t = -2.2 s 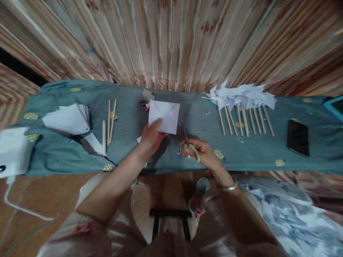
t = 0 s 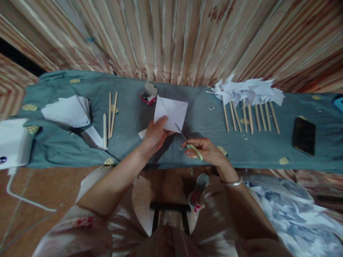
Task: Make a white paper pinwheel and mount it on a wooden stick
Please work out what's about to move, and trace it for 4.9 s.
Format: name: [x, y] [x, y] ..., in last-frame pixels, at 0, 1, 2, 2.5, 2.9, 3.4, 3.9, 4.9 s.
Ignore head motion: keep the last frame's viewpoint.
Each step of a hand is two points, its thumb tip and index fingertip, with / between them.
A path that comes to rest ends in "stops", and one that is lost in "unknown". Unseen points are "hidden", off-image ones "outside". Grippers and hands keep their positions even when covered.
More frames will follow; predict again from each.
white creased paper square: [171, 115] [172, 116] [174, 118] [174, 117] [174, 117] [169, 114] [178, 124] [180, 141]
green-handled scissors: [188, 142] [187, 142] [187, 141] [187, 141] [187, 141] [189, 144] [208, 136] [207, 134]
left hand: [169, 116]/[169, 116] [172, 118]/[172, 118] [173, 120]/[174, 120] [172, 120]/[174, 120] [171, 120]/[173, 119] [166, 117]/[168, 116] [174, 127]/[176, 125] [177, 138]/[181, 138]
right hand: [184, 154]/[183, 150] [184, 154]/[183, 149] [183, 153]/[183, 149] [183, 153]/[183, 149] [182, 154]/[183, 150] [185, 156]/[184, 150] [211, 144]/[214, 134] [210, 140]/[208, 135]

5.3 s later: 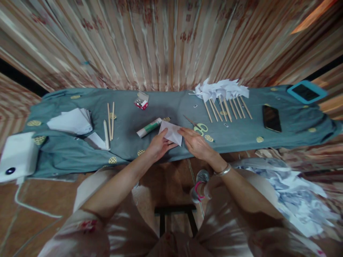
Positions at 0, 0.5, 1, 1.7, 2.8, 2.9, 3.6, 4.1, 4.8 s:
left hand: [168, 129]/[173, 130] [164, 137]/[161, 133] [166, 142]/[171, 139] [170, 150]/[174, 148] stops
right hand: [186, 139]/[177, 131] [186, 141]/[178, 134] [184, 141]/[177, 134] [181, 156]/[179, 144] [176, 146]/[175, 147] [176, 145]/[175, 147] [177, 141]/[175, 144] stops

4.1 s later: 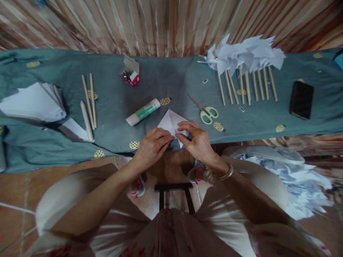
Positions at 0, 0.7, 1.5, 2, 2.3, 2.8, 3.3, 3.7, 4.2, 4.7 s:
white creased paper square: [173, 128] [173, 128] [175, 121] stops
green and white glue stick: [143, 112] [143, 112] [143, 112] [143, 112] [143, 112] [143, 112] [143, 112] [143, 112] [144, 112] [158, 113]
left hand: [171, 142]/[175, 139] [170, 141]/[175, 138] [170, 135]/[172, 134] [164, 139]/[170, 135] [164, 137]/[168, 133] [161, 135]/[165, 131] [160, 135]/[165, 131] [161, 135]/[165, 129] [148, 124]/[145, 110] unknown
right hand: [177, 134]/[177, 132] [177, 134]/[176, 134] [178, 137]/[174, 137] [177, 142]/[168, 137] [177, 143]/[168, 137] [179, 147]/[170, 145] [183, 141]/[174, 137] [181, 147]/[171, 145] [193, 132]/[183, 131] [187, 126]/[181, 119]

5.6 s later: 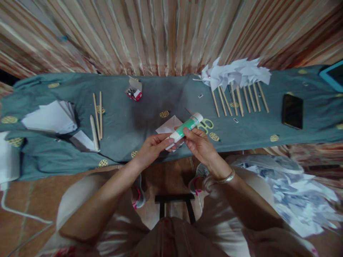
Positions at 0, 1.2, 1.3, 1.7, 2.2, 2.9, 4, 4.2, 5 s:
green and white glue stick: [186, 128] [185, 129] [183, 129] [176, 129] [177, 133] [177, 133] [187, 121] [186, 121] [181, 120]
white glue stick cap: [173, 138] [144, 131] stops
left hand: [177, 139]/[180, 140] [174, 143]/[170, 125] [173, 141]/[171, 128] [169, 139]/[166, 130] [170, 141]/[167, 136] [169, 140]/[169, 135] [173, 160]/[175, 143] stops
right hand: [185, 128]/[182, 129] [180, 134]/[179, 124] [178, 135]/[177, 125] [190, 121]/[183, 123] [191, 121]/[184, 126] [180, 131]/[181, 131] [176, 127]/[185, 127] [174, 127]/[185, 126] [170, 128]/[180, 125]

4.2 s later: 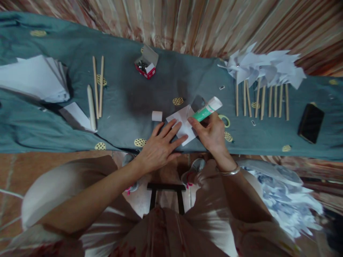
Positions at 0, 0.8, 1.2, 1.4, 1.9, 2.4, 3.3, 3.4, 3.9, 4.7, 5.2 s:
green and white glue stick: [204, 113] [199, 111] [196, 112] [193, 113] [193, 116] [197, 118] [205, 116] [205, 116] [203, 114] [197, 115] [200, 116]
right hand: [189, 118]/[199, 118] [184, 118]/[194, 116] [182, 119]/[192, 115] [180, 121]/[190, 117] [181, 124]/[189, 119] [183, 127]/[192, 123] [189, 123]/[198, 121] [189, 122]/[197, 121] [187, 120]/[197, 119] [182, 123]/[190, 120] [184, 126]/[193, 124]

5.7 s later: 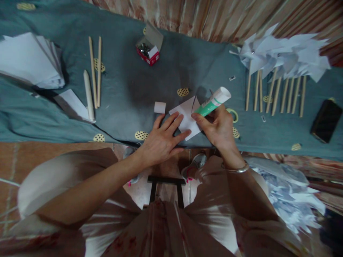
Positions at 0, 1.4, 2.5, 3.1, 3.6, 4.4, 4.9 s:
green and white glue stick: [211, 105] [243, 108] [213, 109] [204, 112] [192, 117] [153, 92] [153, 92]
white glue stick cap: [160, 107] [160, 107] [183, 113] [184, 116] [174, 121] [136, 99] [136, 99]
left hand: [182, 149]/[190, 132] [161, 112]/[168, 93] [186, 121]/[185, 108] [185, 123]/[187, 111] [184, 125]/[184, 113] [169, 122]/[174, 110] [180, 134]/[184, 130]
right hand: [192, 114]/[203, 113] [245, 105]/[231, 107] [222, 110]/[216, 109] [207, 113]/[204, 114] [197, 116]/[192, 117] [206, 130]/[196, 125] [200, 134]/[193, 128]

